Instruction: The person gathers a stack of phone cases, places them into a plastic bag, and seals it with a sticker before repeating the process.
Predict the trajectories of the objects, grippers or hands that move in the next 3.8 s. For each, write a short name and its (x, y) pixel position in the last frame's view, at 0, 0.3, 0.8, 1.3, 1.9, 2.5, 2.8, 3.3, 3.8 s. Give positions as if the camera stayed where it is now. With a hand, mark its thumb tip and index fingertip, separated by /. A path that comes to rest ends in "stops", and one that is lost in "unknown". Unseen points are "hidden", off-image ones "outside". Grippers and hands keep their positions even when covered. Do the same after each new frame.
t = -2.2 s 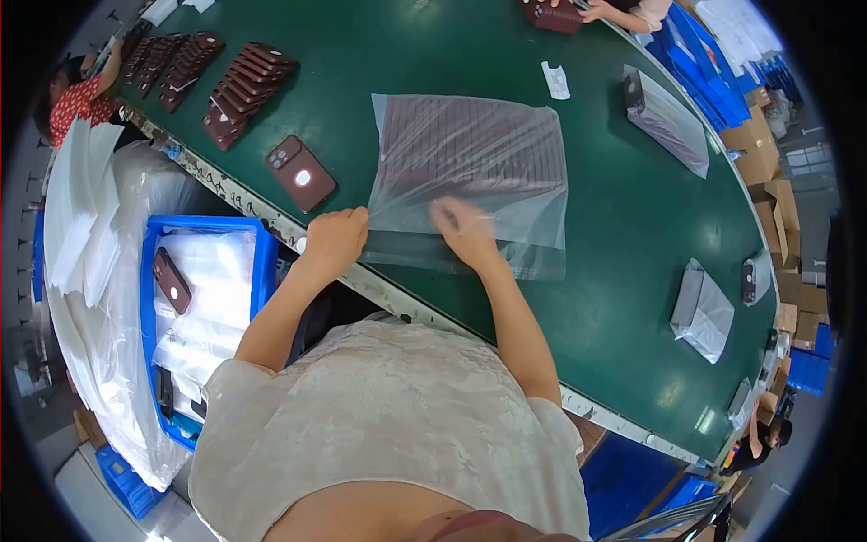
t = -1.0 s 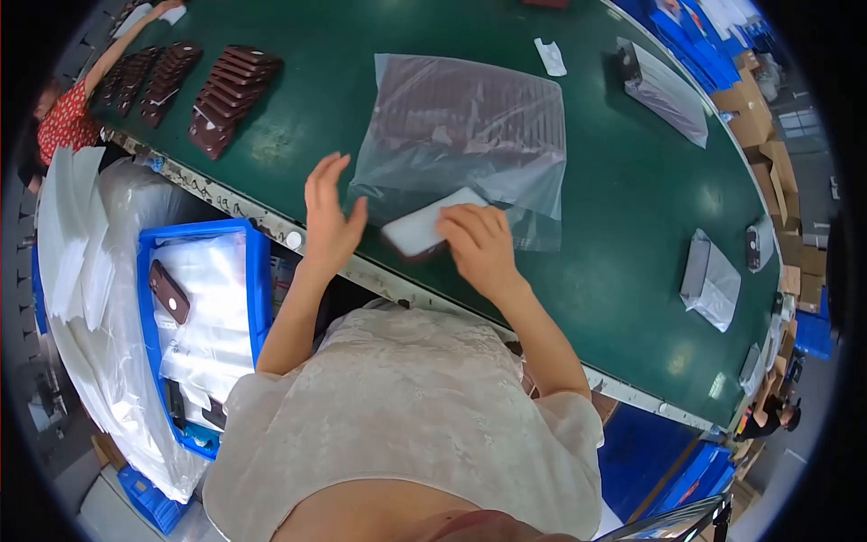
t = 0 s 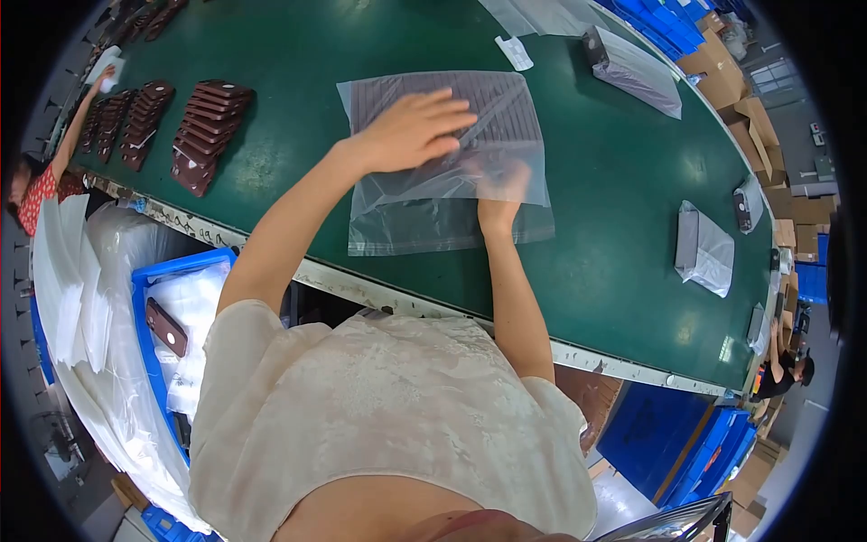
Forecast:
single maroon phone case: (471, 160) (489, 166) hidden hidden hidden hidden hidden hidden hidden
plastic bag filled with phone cases: (447, 160) (451, 159) (451, 164) (455, 164) (460, 172) (464, 155) (465, 152) (474, 146) (482, 149)
left hand: (454, 143)/(470, 119) (458, 180)/(484, 153) (439, 196)/(468, 178) (442, 210)/(472, 196) (437, 216)/(478, 203) (414, 218)/(422, 193) (398, 226)/(401, 206) (383, 174)/(379, 151) (378, 167)/(372, 153)
right hand: (472, 166)/(497, 149) (492, 171)/(519, 160) (505, 227)/(508, 213) (514, 294)/(516, 288) (611, 307)/(622, 293) (575, 161)/(567, 163) (580, 161)/(573, 165) (588, 161)/(580, 166) (596, 164)/(590, 168)

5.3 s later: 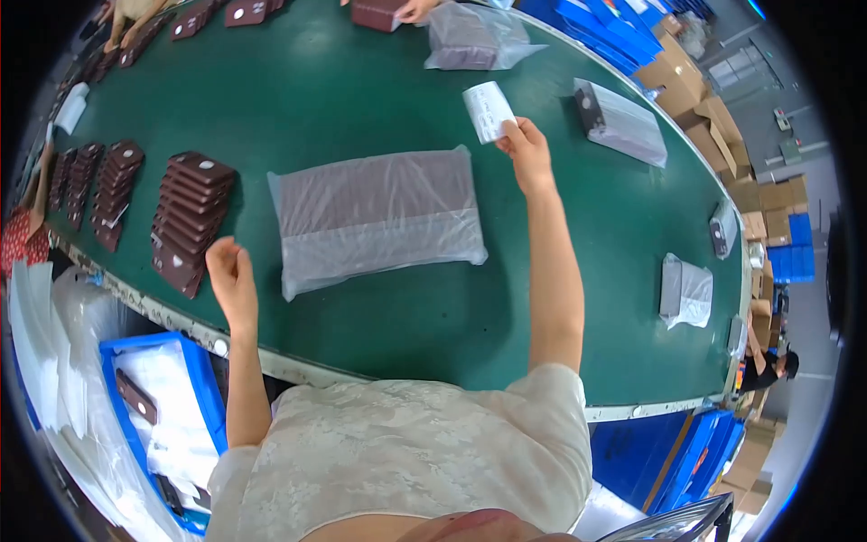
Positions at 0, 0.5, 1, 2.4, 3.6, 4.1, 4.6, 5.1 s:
plastic bag filled with phone cases: (379, 217) (379, 217) (379, 217) (413, 231) (388, 244) (409, 255) (599, 256) (598, 252)
white sticker sheet: (489, 111) (352, 246) (356, 254) (347, 136) stops
translucent plastic bag: hidden hidden hidden hidden hidden (187, 430) (197, 421) (212, 380)
left hand: (243, 251)/(230, 237) (348, 249)/(351, 222) (346, 241)/(361, 230) (363, 170)/(357, 157) (293, 235)/(293, 218) (191, 394)/(187, 397) (190, 385)/(188, 387) (199, 360)/(208, 359)
right hand: (504, 123)/(500, 121) (385, 231)/(387, 206) (375, 254)/(369, 250) (413, 288)/(415, 287) (425, 240)/(437, 219) (374, 235)/(355, 205) (562, 209)/(559, 188) (444, 214)/(436, 200)

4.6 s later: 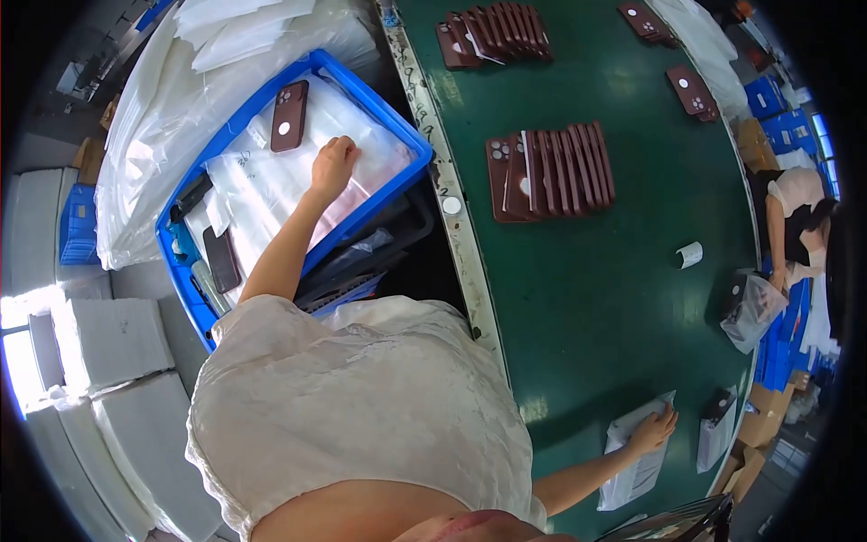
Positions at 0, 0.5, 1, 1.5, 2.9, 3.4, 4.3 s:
translucent plastic bag: (318, 176) (458, 229) (538, 311) (541, 289) (541, 289) (541, 289) (577, 232)
stack of maroon phone cases: (550, 172) (550, 172) (550, 172) (587, 177) (581, 149) (567, 159) (649, 302)
left hand: (357, 149)/(352, 146) (473, 203)/(479, 212) (509, 219)/(514, 203) (562, 195)/(542, 173) (557, 173)/(541, 124) (552, 158)/(540, 167) (555, 264)/(570, 241)
right hand: (660, 414)/(671, 403) (664, 367)/(670, 355) (586, 313)/(596, 286) (615, 193)/(623, 199) (566, 181)/(611, 169) (537, 180)/(592, 154) (648, 318)/(670, 298)

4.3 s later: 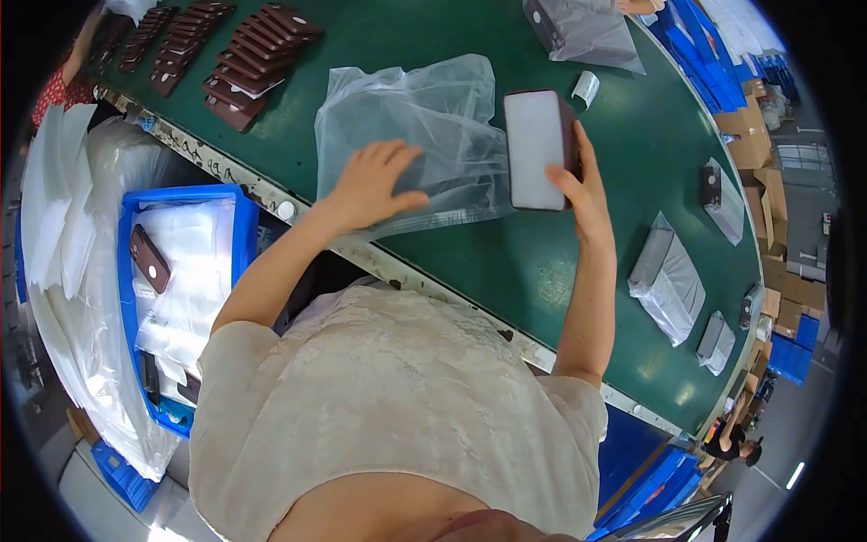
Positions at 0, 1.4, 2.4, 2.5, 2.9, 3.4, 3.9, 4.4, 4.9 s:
translucent plastic bag: (410, 142) (455, 106) (397, 122) (351, 113) (321, 95) stops
stack of maroon phone cases: (540, 149) (509, 90) (422, 60) stops
stack of maroon phone cases: (260, 64) (260, 64) (260, 64) (260, 64) (269, 66) (298, 68) (265, 54) (276, 89) (273, 96)
left hand: (416, 188)/(415, 153) (343, 199)/(344, 194) (414, 128)/(413, 102) (323, 128)/(319, 106) (241, 89)/(235, 92) (279, 68)/(261, 75) (268, 90)/(236, 74) (252, 96)/(237, 105) (242, 101)/(238, 109)
right hand: (548, 170)/(567, 124) (443, 86)/(494, 39) (440, 110)/(432, 85) (410, 97)/(399, 68) (289, 37)/(306, 18) (304, 64)/(323, 50) (279, 82)/(299, 43) (274, 99)/(308, 55) (284, 135)/(279, 73)

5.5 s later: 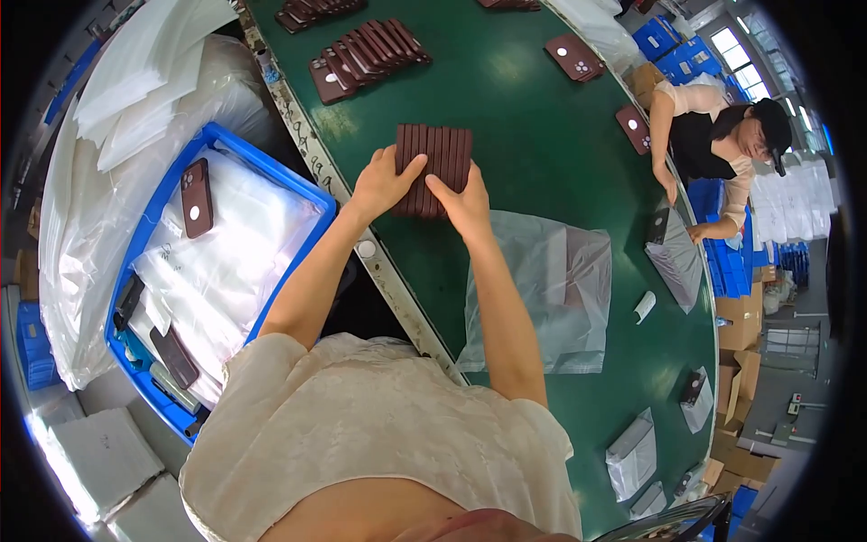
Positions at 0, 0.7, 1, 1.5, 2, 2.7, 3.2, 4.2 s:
translucent plastic bag: (539, 293) (539, 293) (539, 293) (539, 293) (539, 293) (604, 333) (585, 319) (523, 258)
stack of maroon phone cases: (433, 168) (426, 184) (430, 164) (434, 164) (564, 246) (540, 364) (548, 273) (513, 228)
left hand: (419, 160)/(396, 147) (425, 176)/(386, 159) (422, 169)/(402, 136) (416, 210)/(408, 175) (527, 305)/(530, 280) (557, 370)/(559, 367) (541, 383)/(545, 377) (471, 198)/(471, 207)
right hand: (431, 181)/(464, 155) (435, 184)/(472, 167) (452, 175)/(477, 156) (421, 202)/(473, 153) (603, 309)/(625, 254) (540, 384)/(587, 349) (541, 303)/(593, 284) (490, 245)/(494, 228)

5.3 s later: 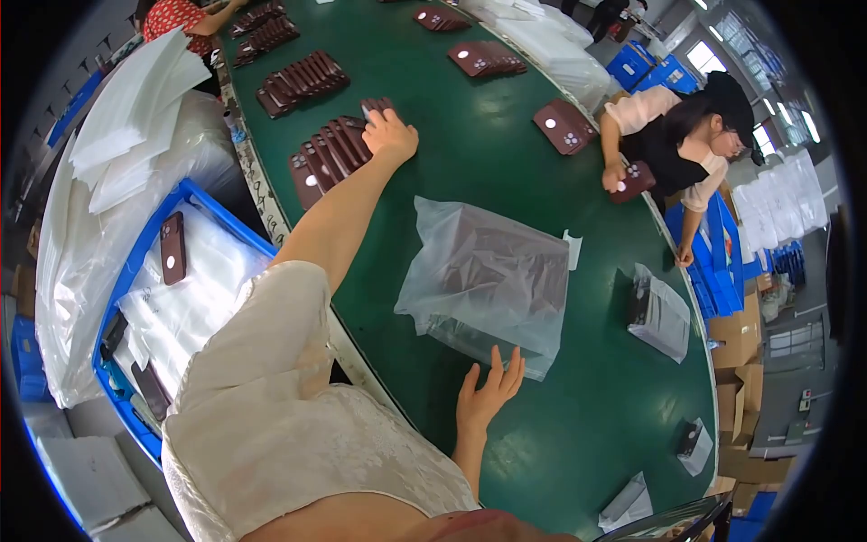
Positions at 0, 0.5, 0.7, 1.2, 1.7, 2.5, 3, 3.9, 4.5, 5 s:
translucent plastic bag: (488, 285) (488, 285) (488, 285) (488, 285) (488, 285) (488, 285) (488, 285) (511, 310) (510, 319) (515, 322)
small stack of maroon phone cases: (378, 115) (468, 224) (455, 398) (475, 414) (470, 412) (477, 417) (479, 424) (478, 377) (474, 383) (472, 375)
left hand: (410, 128)/(389, 116) (431, 209)/(454, 196) (442, 368)/(459, 377) (472, 383)/(476, 386) (470, 366)/(474, 377) (476, 384)/(477, 386) (476, 399)/(477, 397) (454, 347)/(454, 342) (445, 354)/(446, 350) (457, 348)/(454, 344)
right hand: (480, 367)/(497, 349) (505, 377)/(538, 364) (465, 420)/(506, 386) (459, 426)/(513, 409) (456, 424)/(511, 409) (465, 439)/(499, 443) (472, 433)/(506, 421) (469, 391)/(497, 391) (472, 397)/(498, 395) (461, 390)/(494, 391)

